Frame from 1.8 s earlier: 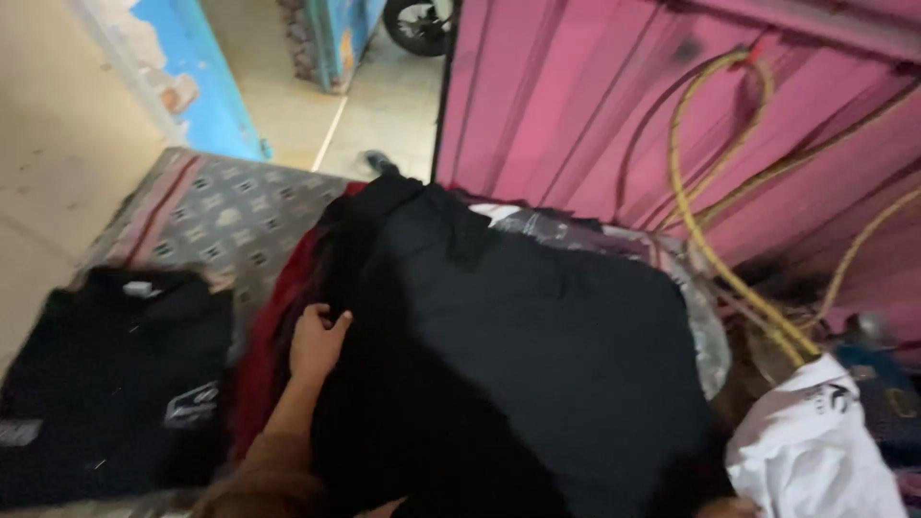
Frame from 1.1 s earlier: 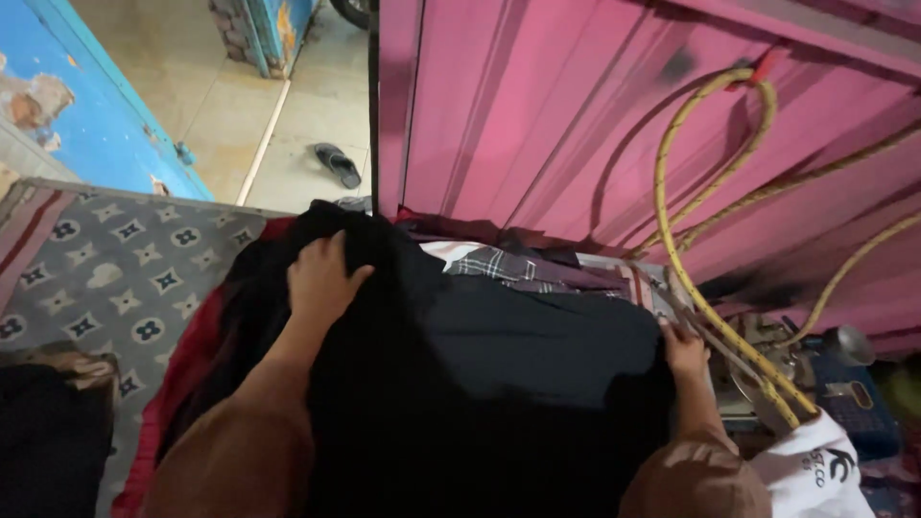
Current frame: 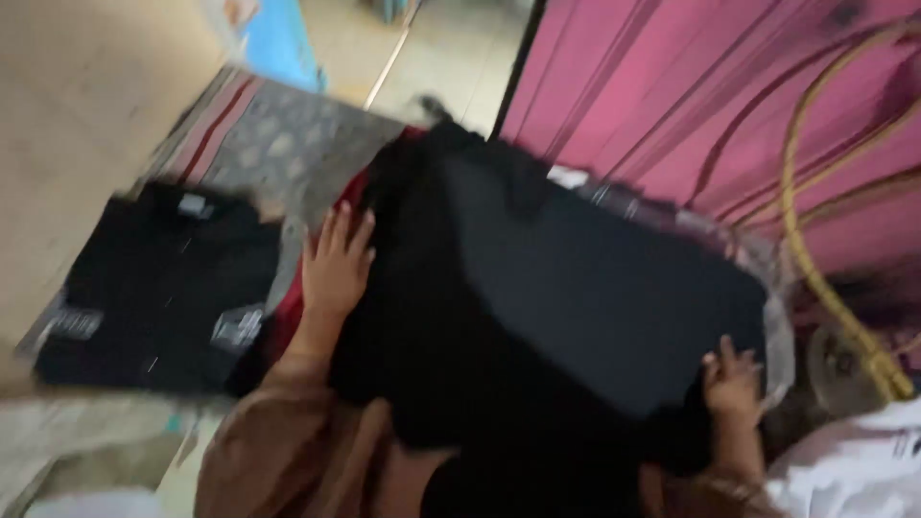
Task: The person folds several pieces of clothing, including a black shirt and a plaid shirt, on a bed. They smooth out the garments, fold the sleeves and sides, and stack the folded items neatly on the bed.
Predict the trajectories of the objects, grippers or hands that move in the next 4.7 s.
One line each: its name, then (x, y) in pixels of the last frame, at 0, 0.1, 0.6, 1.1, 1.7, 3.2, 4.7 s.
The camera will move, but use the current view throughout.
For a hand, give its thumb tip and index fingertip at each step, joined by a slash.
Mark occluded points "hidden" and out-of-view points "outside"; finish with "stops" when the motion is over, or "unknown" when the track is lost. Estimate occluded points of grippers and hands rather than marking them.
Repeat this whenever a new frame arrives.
black shirt with small red print: (547, 317) (534, 326) (548, 353) (543, 348) (551, 356) (563, 322) (561, 321)
left hand: (373, 263)/(369, 224) (336, 297)/(318, 266) (360, 404)/(342, 393) (371, 401)/(374, 393) (402, 386)/(436, 395) (351, 325)/(348, 327) (326, 330)/(317, 318)
right hand: (712, 365)/(737, 347) (702, 367)/(727, 351) (636, 384)/(650, 370) (461, 479)/(456, 420) (533, 458)/(518, 413) (793, 463)/(813, 473) (472, 267)/(499, 239)

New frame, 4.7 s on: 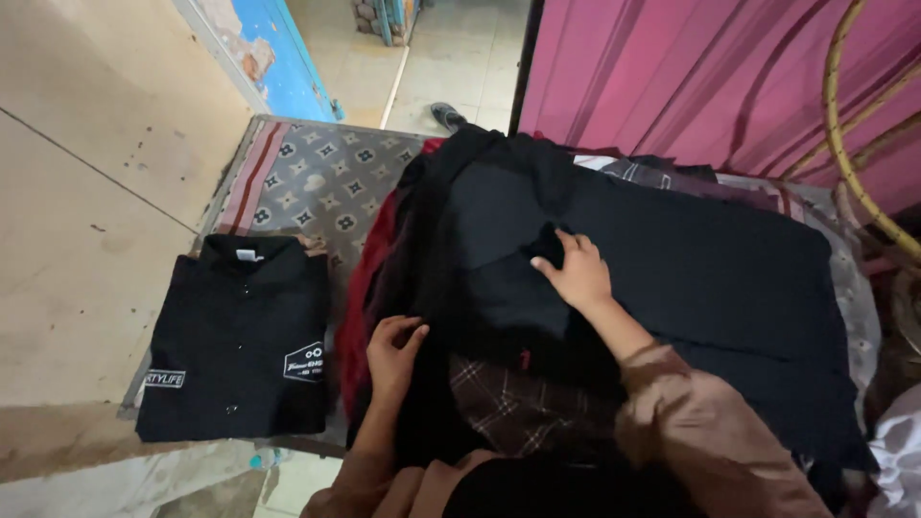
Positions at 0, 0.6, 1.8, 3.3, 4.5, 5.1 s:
black shirt with small red print: (626, 295) (609, 290) (642, 294) (616, 314) (623, 343) (618, 352)
left hand: (422, 331)/(412, 322) (400, 330)/(396, 323) (481, 213)/(465, 192) (485, 223)/(495, 221) (461, 243)/(479, 230) (461, 246)/(466, 250)
right hand: (537, 262)/(557, 234) (629, 329)/(625, 327) (673, 301)/(669, 284) (703, 277)/(699, 259) (872, 343)/(872, 343) (851, 338)/(868, 339)

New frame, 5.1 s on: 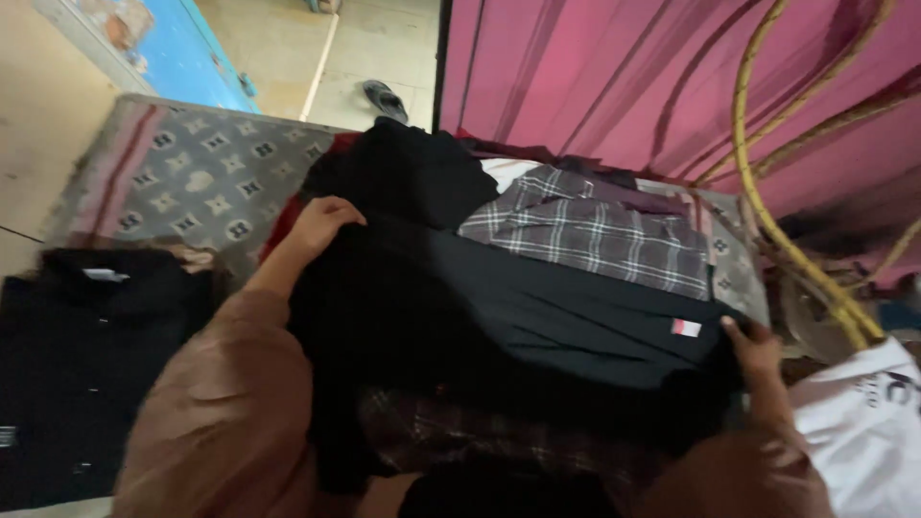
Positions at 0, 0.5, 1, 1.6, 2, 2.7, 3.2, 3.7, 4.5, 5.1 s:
black shirt with small red print: (518, 331) (532, 334) (529, 330) (504, 334) (509, 328) (436, 323) (399, 323) (443, 313) (428, 309) (396, 326)
left hand: (350, 214)/(356, 219) (406, 258)/(407, 217) (490, 326)/(491, 284) (492, 337)/(500, 297) (492, 330)/(500, 290) (462, 306)/(470, 279) (365, 266)/(358, 258) (398, 238)/(390, 224) (429, 211)/(400, 200) (332, 255)/(314, 242)
right hand: (723, 314)/(736, 315) (731, 334)/(751, 344) (730, 353)/(751, 356) (660, 355)/(694, 325) (686, 384)/(691, 382) (460, 401)/(456, 355) (439, 379)/(434, 360) (384, 350)/(384, 343) (519, 271)/(515, 271) (508, 283)/(509, 289)

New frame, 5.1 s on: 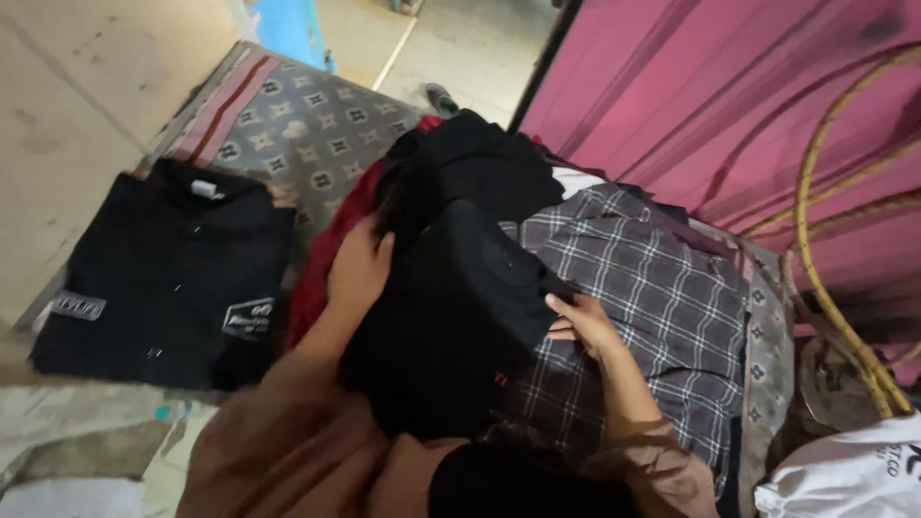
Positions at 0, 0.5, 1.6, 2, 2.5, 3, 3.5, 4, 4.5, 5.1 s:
black shirt with small red print: (449, 317) (432, 356) (93, 484) (18, 490) (285, 362) stops
gray plaid shirt: (633, 317) (633, 317) (633, 317) (633, 317) (633, 317) (633, 317) (602, 372) (603, 347) (610, 317) (595, 335)
left hand: (391, 240)/(375, 224) (385, 351)/(362, 354) (176, 501)/outside (147, 508)/outside (169, 406)/(88, 396) (299, 368)/(284, 353) (494, 498)/(535, 489) (507, 498)/(508, 490) (541, 312)/(528, 297) (461, 364)/(453, 357)
right hand: (551, 296)/(548, 302) (551, 274)/(529, 268) (303, 307)/(289, 310) (273, 311)/(265, 300) (370, 320)/(377, 286) (640, 439)/(650, 427) (727, 510)/outside outside (757, 418)/(760, 416) (704, 421)/(729, 424)

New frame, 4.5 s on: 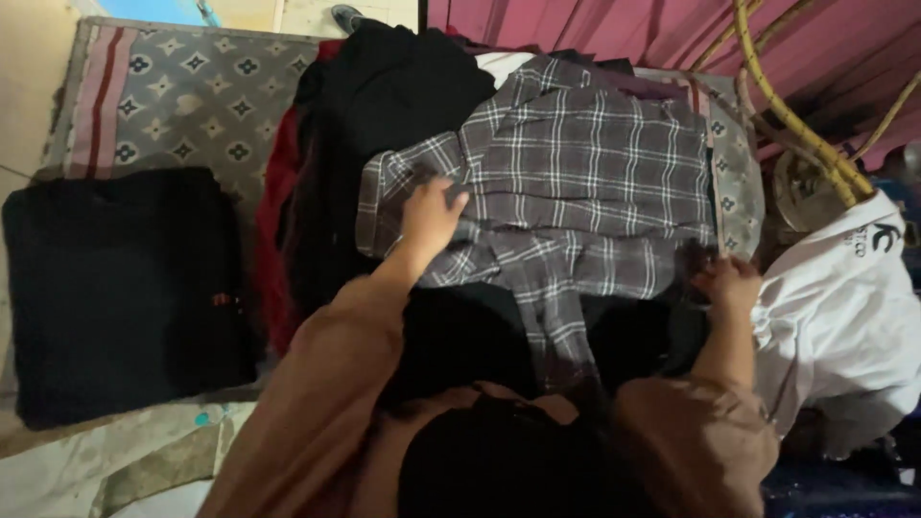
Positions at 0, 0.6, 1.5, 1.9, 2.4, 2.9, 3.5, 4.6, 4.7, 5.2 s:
gray plaid shirt: (554, 194) (534, 215) (536, 216) (524, 216) (541, 216) (540, 216) (539, 213) (520, 190) (526, 193) (530, 186)
left hand: (472, 204)/(456, 192) (405, 278)/(397, 275) (391, 269)/(375, 250) (371, 275)/(358, 256) (413, 276)/(420, 275) (411, 275)/(416, 272) (433, 248)/(435, 235) (400, 128)/(391, 128) (423, 123)/(409, 120) (414, 128)/(420, 116)
right hand: (728, 261)/(731, 259) (674, 277)/(699, 273) (633, 307)/(646, 319) (620, 375)/(622, 355) (715, 277)/(740, 263) (714, 285)/(712, 303) (509, 296)/(512, 289) (650, 153)/(650, 135) (660, 127)/(656, 107) (688, 133)/(691, 122)

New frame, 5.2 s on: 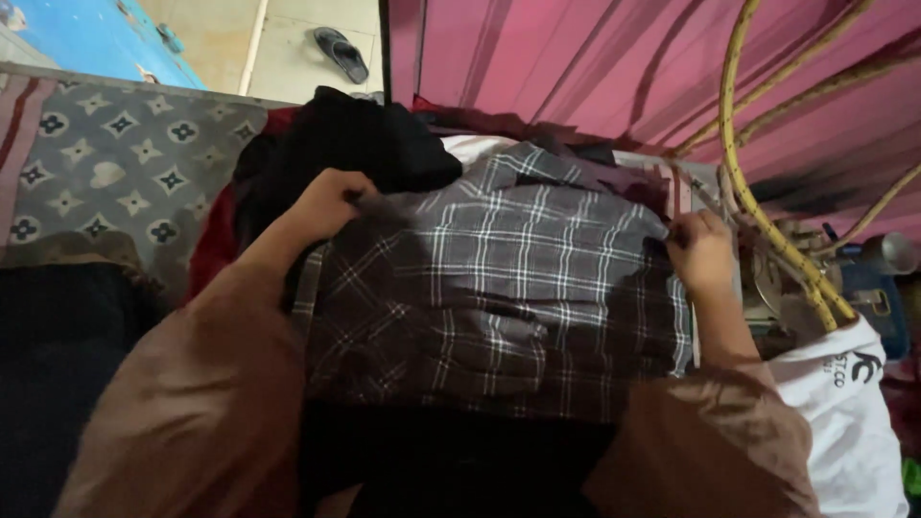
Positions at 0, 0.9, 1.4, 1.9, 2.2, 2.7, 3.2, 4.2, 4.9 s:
gray plaid shirt: (497, 295) (484, 354) (501, 346) (497, 352) (503, 360) (527, 352) (506, 352) (499, 352) (494, 355)
left hand: (364, 215)/(372, 201) (303, 281)/(327, 283) (360, 258)/(348, 226) (418, 380)/(422, 309) (394, 412)/(412, 349) (397, 364)/(392, 312) (406, 303)/(356, 253) (380, 338)/(353, 329) (483, 381)/(488, 335)
right hand: (667, 240)/(671, 230) (680, 370)/(663, 345) (631, 355)/(671, 332) (589, 352)/(565, 371) (608, 361)/(609, 340) (509, 386)/(511, 383) (498, 400)/(503, 388) (531, 382)/(529, 360) (667, 357)/(698, 347)

